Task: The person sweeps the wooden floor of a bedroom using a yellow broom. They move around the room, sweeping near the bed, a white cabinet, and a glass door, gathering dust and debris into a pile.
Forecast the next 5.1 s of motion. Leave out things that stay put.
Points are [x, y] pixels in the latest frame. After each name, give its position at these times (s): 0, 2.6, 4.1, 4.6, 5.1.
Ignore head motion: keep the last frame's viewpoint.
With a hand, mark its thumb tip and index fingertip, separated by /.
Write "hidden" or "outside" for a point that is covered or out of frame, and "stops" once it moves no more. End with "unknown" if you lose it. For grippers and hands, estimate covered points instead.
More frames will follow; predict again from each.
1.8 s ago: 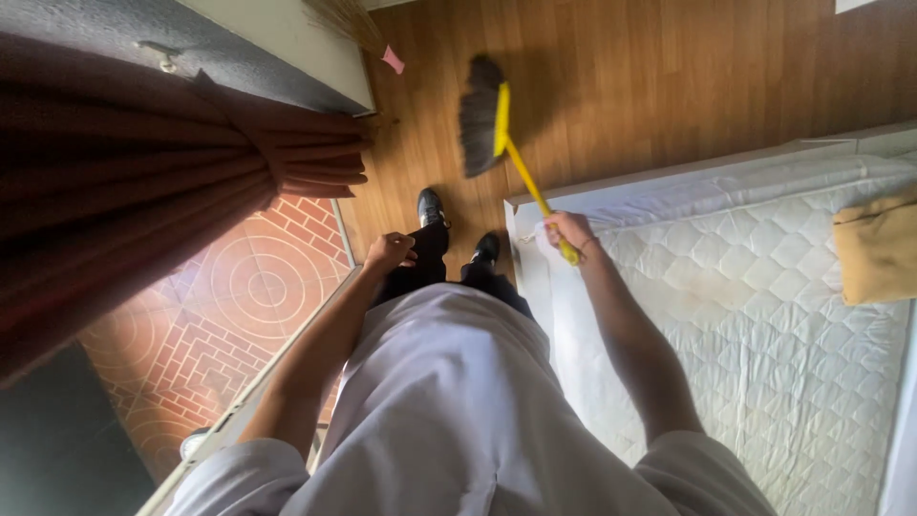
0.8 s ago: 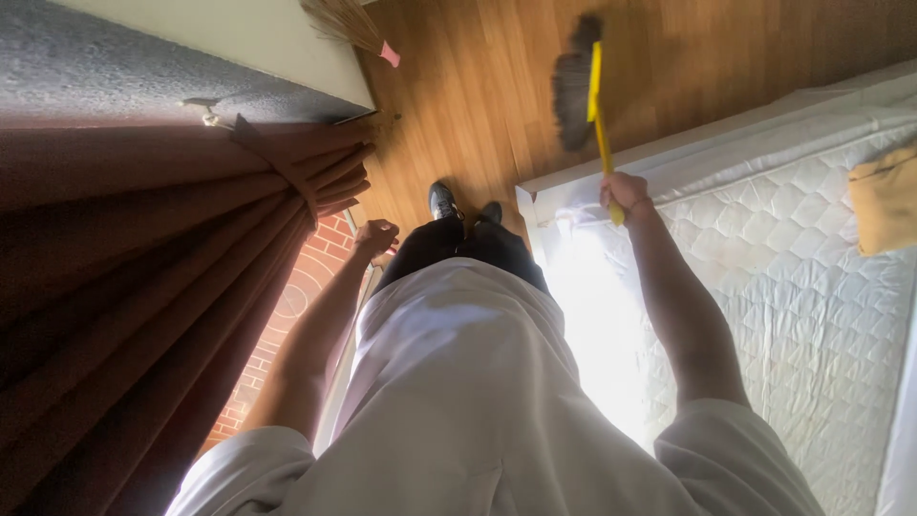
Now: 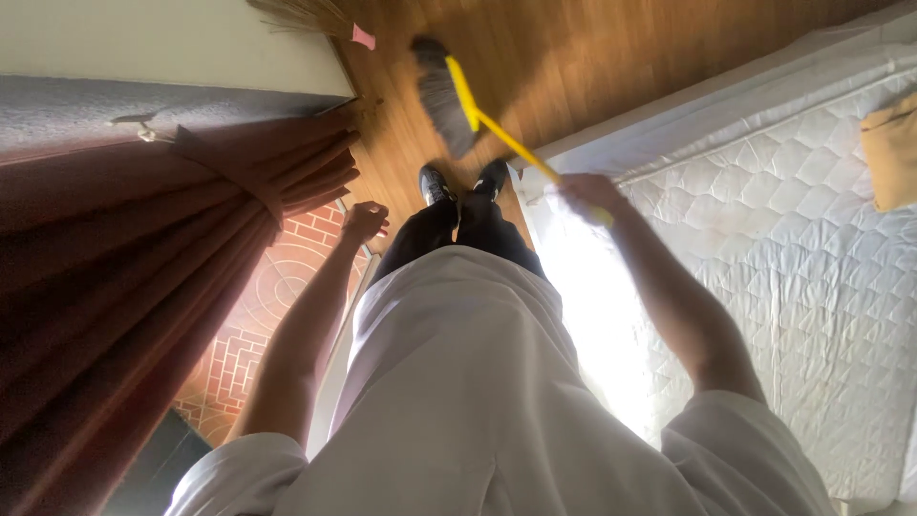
yellow broom with dark bristles: [499, 132] outside outside outside outside
left hand: [388, 215]/[390, 214] [391, 73]/[385, 78] [528, 48]/[515, 59] [602, 25]/[592, 58] [657, 37]/[644, 45]
right hand: [561, 184]/[573, 191] [592, 35]/[588, 42] [704, 17]/[698, 32] [643, 16]/[652, 16] [673, 26]/[662, 43]

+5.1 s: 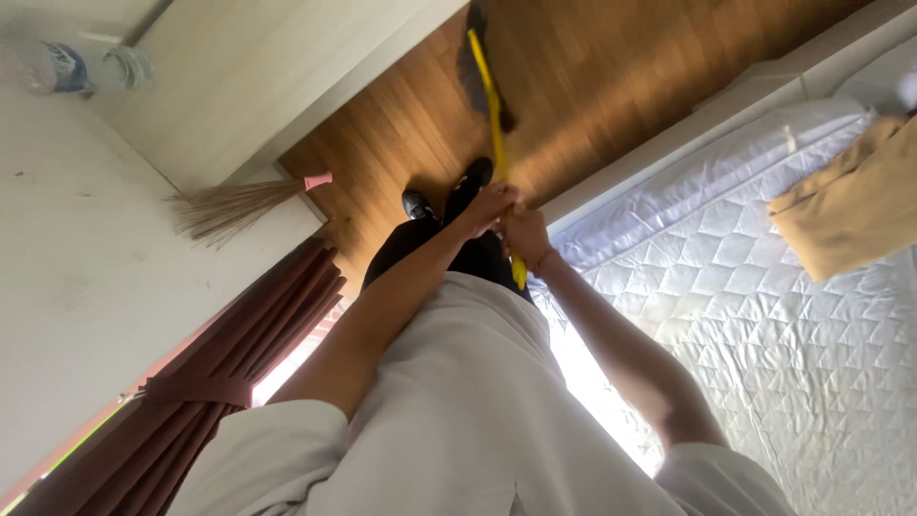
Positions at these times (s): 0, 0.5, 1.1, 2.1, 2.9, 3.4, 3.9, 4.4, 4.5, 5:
yellow broom with dark bristles: [497, 136] [381, 203] [529, 114] [501, 126] [545, 130] [689, 76] [710, 51] [493, 87] [487, 104] outside
left hand: [520, 191]/[517, 190] [445, 219]/[433, 214] [550, 201]/[538, 190] [469, 189]/[463, 190] [521, 163]/[508, 184] [501, 169]/[488, 183] [492, 138]/[483, 146] [415, 110]/[410, 117] [415, 114]/[405, 120] [455, 151]/[449, 150]
right hand: [502, 218]/[500, 227] [441, 254]/[439, 261] [545, 213]/[540, 220] [533, 164]/[539, 178] [592, 229]/[595, 226] [712, 133]/[711, 130] [723, 142]/[720, 150] [535, 144]/[545, 153] [545, 129]/[553, 136] [658, 21]/[652, 26]

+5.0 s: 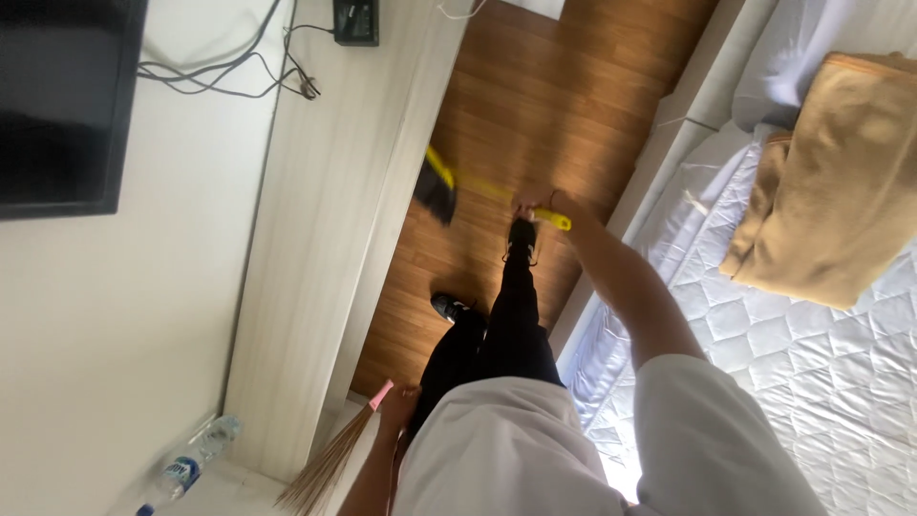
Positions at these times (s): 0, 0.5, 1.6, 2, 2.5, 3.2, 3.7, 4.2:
yellow broom with dark bristles: [476, 185] [530, 138] [532, 39] [588, 62] [566, 138] [613, 120] [516, 203] [549, 173]
left hand: [418, 395]/[417, 391] [457, 327]/[455, 329] [474, 312]/[474, 317] [476, 297]/[473, 300] [483, 306]/[480, 308] [464, 323]/[463, 322] [455, 335]/[454, 334] [469, 341]/[467, 341]
right hand: [513, 201]/[511, 207] [590, 226]/[577, 215] [570, 80]/[568, 83] [621, 110]/[629, 108] [607, 213]/[601, 221] [642, 172]/[646, 169] [587, 253]/[583, 255] [597, 206]/[595, 211]

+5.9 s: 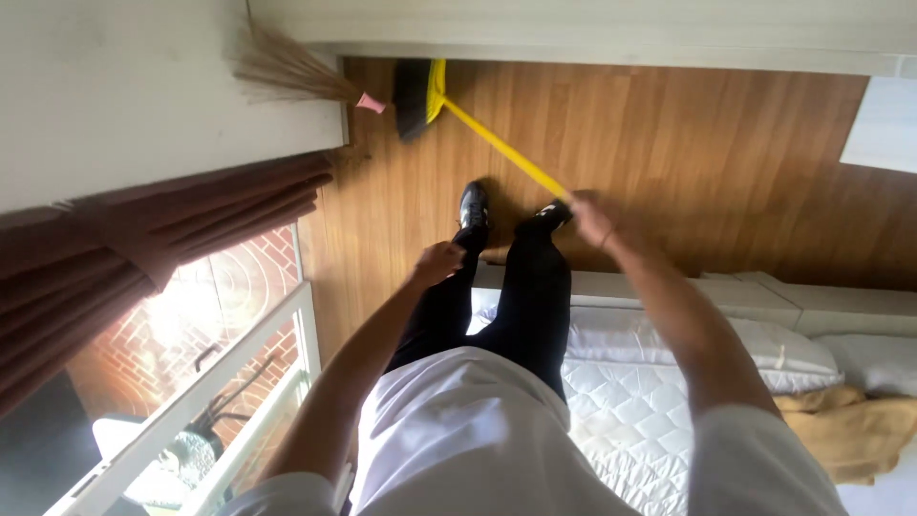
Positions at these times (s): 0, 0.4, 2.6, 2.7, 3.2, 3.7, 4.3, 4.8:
yellow broom with dark bristles: [480, 129] [579, 137] [524, 210] [525, 207] [423, 215] [499, 146] [420, 209] [483, 103]
stick broom with pink handle: [308, 76] [308, 76] [340, 157] [346, 176] [373, 294] [379, 316] [364, 288] [375, 307]
left hand: [461, 257]/[459, 256] [405, 298]/[402, 300] [316, 169]/[319, 166] [326, 191]/[329, 187] [347, 324]/[351, 320] [351, 359]/[356, 360] [339, 344]/[341, 346] [344, 349]/[346, 351]
right hand: [573, 209]/[564, 208] [670, 222]/[666, 212] [655, 298]/[642, 281] [659, 298]/[646, 281] [556, 226]/[536, 219] [570, 175]/[569, 168] [550, 229]/[532, 220] [557, 143]/[554, 128]

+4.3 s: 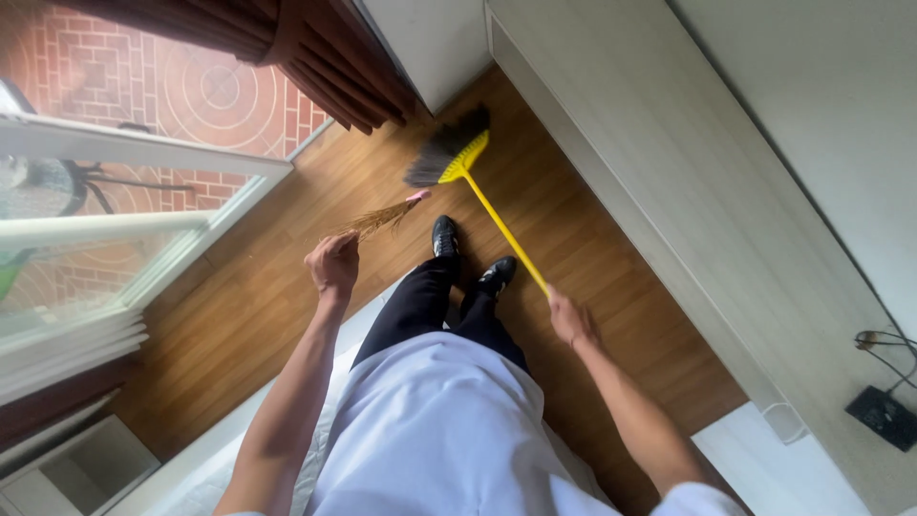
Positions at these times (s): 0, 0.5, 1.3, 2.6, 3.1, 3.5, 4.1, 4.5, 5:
yellow broom with dark bristles: [490, 209] [574, 192] [520, 189] [545, 177] [601, 290] [554, 250] [599, 282] [577, 254] [546, 157]
stick broom with pink handle: [381, 216] [379, 237] [415, 219] [410, 189] [405, 164] [418, 166] [447, 169] [458, 154] [452, 124]
left hand: [355, 234]/[358, 237] [356, 241]/[359, 243] [391, 233]/[393, 235] [396, 191]/[398, 190] [403, 160]/[405, 161] [405, 162]/[409, 165] [437, 167]/[442, 164] [454, 144]/[456, 143] [452, 103]/[453, 105]
right hand: [558, 302]/[548, 287] [592, 259]/[595, 249] [544, 277]/[550, 264] [568, 264]/[571, 267] [596, 410]/[600, 398] [583, 403]/[584, 402] [601, 388]/[604, 382] [592, 355]/[587, 371] [584, 231]/[579, 250]

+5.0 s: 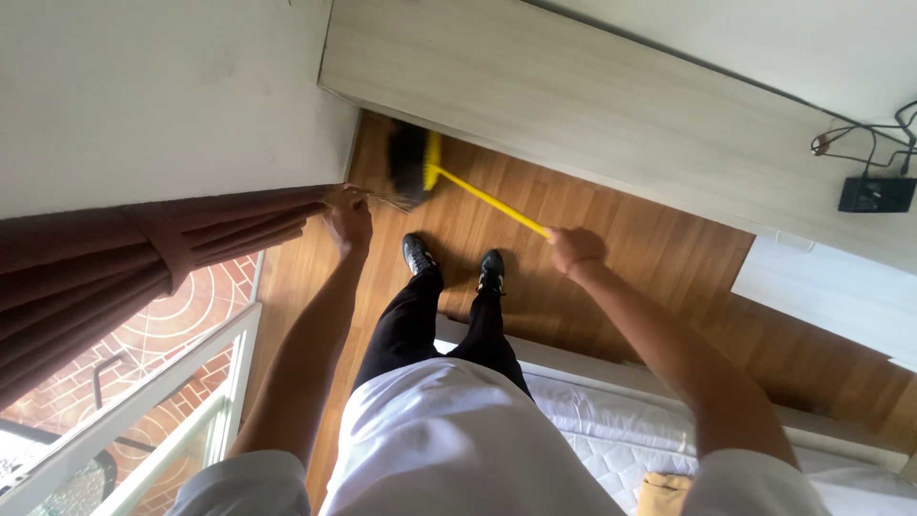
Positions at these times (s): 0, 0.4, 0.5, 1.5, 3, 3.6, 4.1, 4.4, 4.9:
yellow broom with dark bristles: [473, 191] [550, 216] [546, 221] [477, 239] [500, 269] [572, 293] [569, 285] [626, 291] [574, 291]
stick broom with pink handle: [372, 196] [360, 174] [369, 159] [351, 127] stops
left hand: [362, 197]/[365, 198] [343, 164]/[344, 164] [340, 154]/[342, 156] [449, 233]/[444, 239] [529, 318]/[505, 304] [572, 344]/[550, 321] [541, 322]/[530, 319] [537, 320]/[530, 316] [572, 330]/[556, 316]
right hand: [548, 235]/[553, 248] [600, 266]/[609, 287] [602, 276]/[612, 287] [550, 356]/[548, 331] [535, 332]/[525, 341] [564, 355]/[552, 359] [569, 338]/[569, 329] [598, 343]/[588, 330] [589, 370]/[588, 383]

